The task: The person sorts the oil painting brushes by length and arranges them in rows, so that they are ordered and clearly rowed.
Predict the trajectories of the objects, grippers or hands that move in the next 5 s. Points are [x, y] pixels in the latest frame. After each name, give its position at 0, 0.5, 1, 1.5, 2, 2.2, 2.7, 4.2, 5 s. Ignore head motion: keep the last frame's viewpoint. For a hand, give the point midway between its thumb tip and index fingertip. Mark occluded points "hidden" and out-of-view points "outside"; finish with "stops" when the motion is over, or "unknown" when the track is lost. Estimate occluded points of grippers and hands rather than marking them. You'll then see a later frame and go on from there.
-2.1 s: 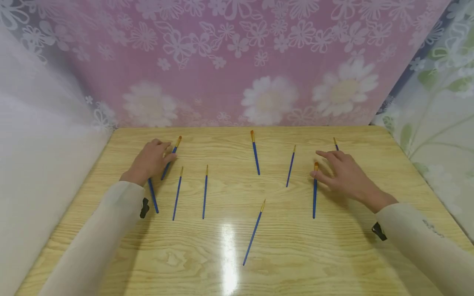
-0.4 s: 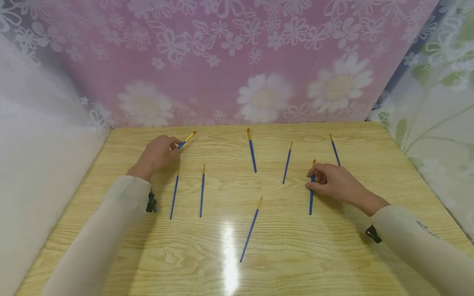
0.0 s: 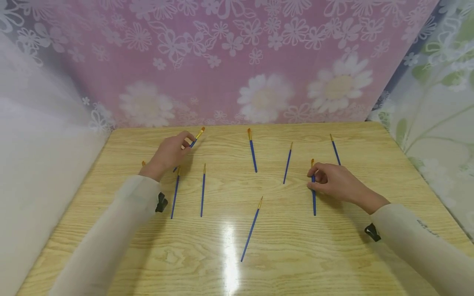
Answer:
blue flat-tipped paintbrush: [189, 150] [208, 152] [220, 150] stops
blue broad angled paintbrush: [253, 150] [253, 150] [253, 150] [253, 150] [253, 150] [253, 150] [253, 150] [255, 151] [232, 145]
blue wide paintbrush: [313, 187] [313, 188] [313, 187] [314, 188] [318, 188] [322, 187] stops
left hand: [199, 145] [217, 150] [229, 149] [232, 150] [232, 151] [232, 151] [237, 146] [260, 151] [240, 142]
right hand: [311, 181] [311, 181] [311, 181] [311, 181] [315, 179] [319, 179] stops

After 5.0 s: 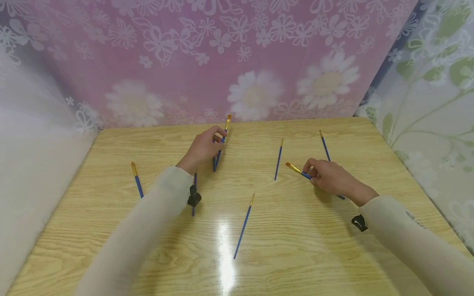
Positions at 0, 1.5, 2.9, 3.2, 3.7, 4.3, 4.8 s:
blue broad angled paintbrush: [222, 143] [204, 151] stops
thin blue paintbrush: [195, 188] [195, 188] [195, 188] [193, 193] [191, 201] stops
left hand: [231, 140] [213, 151] [203, 180] [203, 186] [203, 197] [208, 173] [213, 149]

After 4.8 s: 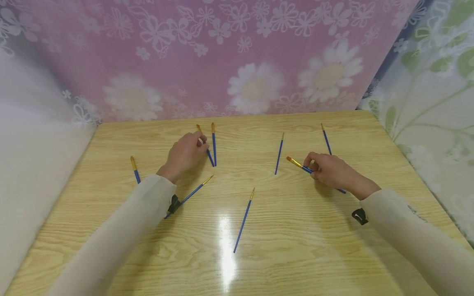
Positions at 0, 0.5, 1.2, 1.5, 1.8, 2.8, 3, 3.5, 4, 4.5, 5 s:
left hand: [212, 144] [213, 144] [214, 144] [213, 144] [215, 143] [224, 149] [221, 146] [208, 164] [202, 189] [202, 194] [204, 196]

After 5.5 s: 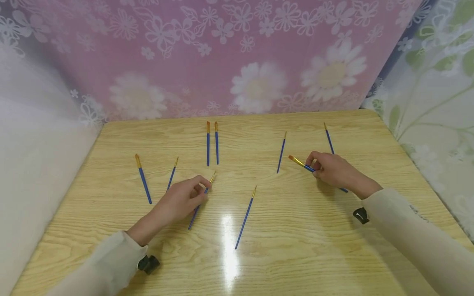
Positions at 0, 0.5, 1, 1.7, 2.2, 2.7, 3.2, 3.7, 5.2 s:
thin blue paintbrush: [246, 217] [246, 217] [246, 217] [246, 217] [246, 217] [246, 217] [248, 217] [249, 213] [224, 197]
left hand: [214, 192] [219, 193] [218, 194] [218, 195] [221, 193] [245, 206] [256, 209] [262, 212] [236, 188]

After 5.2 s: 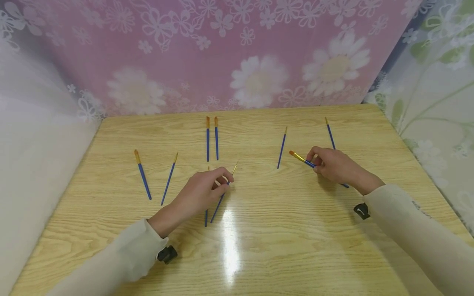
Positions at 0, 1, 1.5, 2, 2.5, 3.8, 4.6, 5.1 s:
thin blue paintbrush: [170, 178] [170, 178] [170, 178] [170, 178] [170, 178] [173, 178] [174, 177] [186, 184]
left hand: [236, 185] [226, 191] [226, 190] [225, 189] [204, 179] [182, 174] [181, 174] [196, 178]

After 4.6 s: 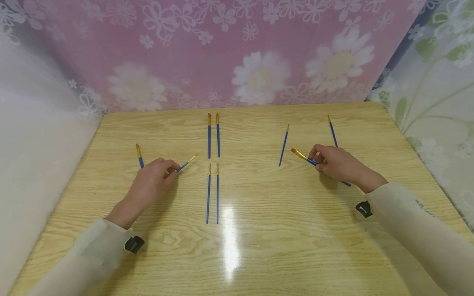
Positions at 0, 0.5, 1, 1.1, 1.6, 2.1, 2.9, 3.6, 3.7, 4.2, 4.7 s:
thin blue paintbrush: [175, 174] [188, 181] [198, 192] stops
left hand: [183, 171] [197, 175] [208, 187] [209, 187] [209, 189] [210, 189] [175, 171] [155, 167] stops

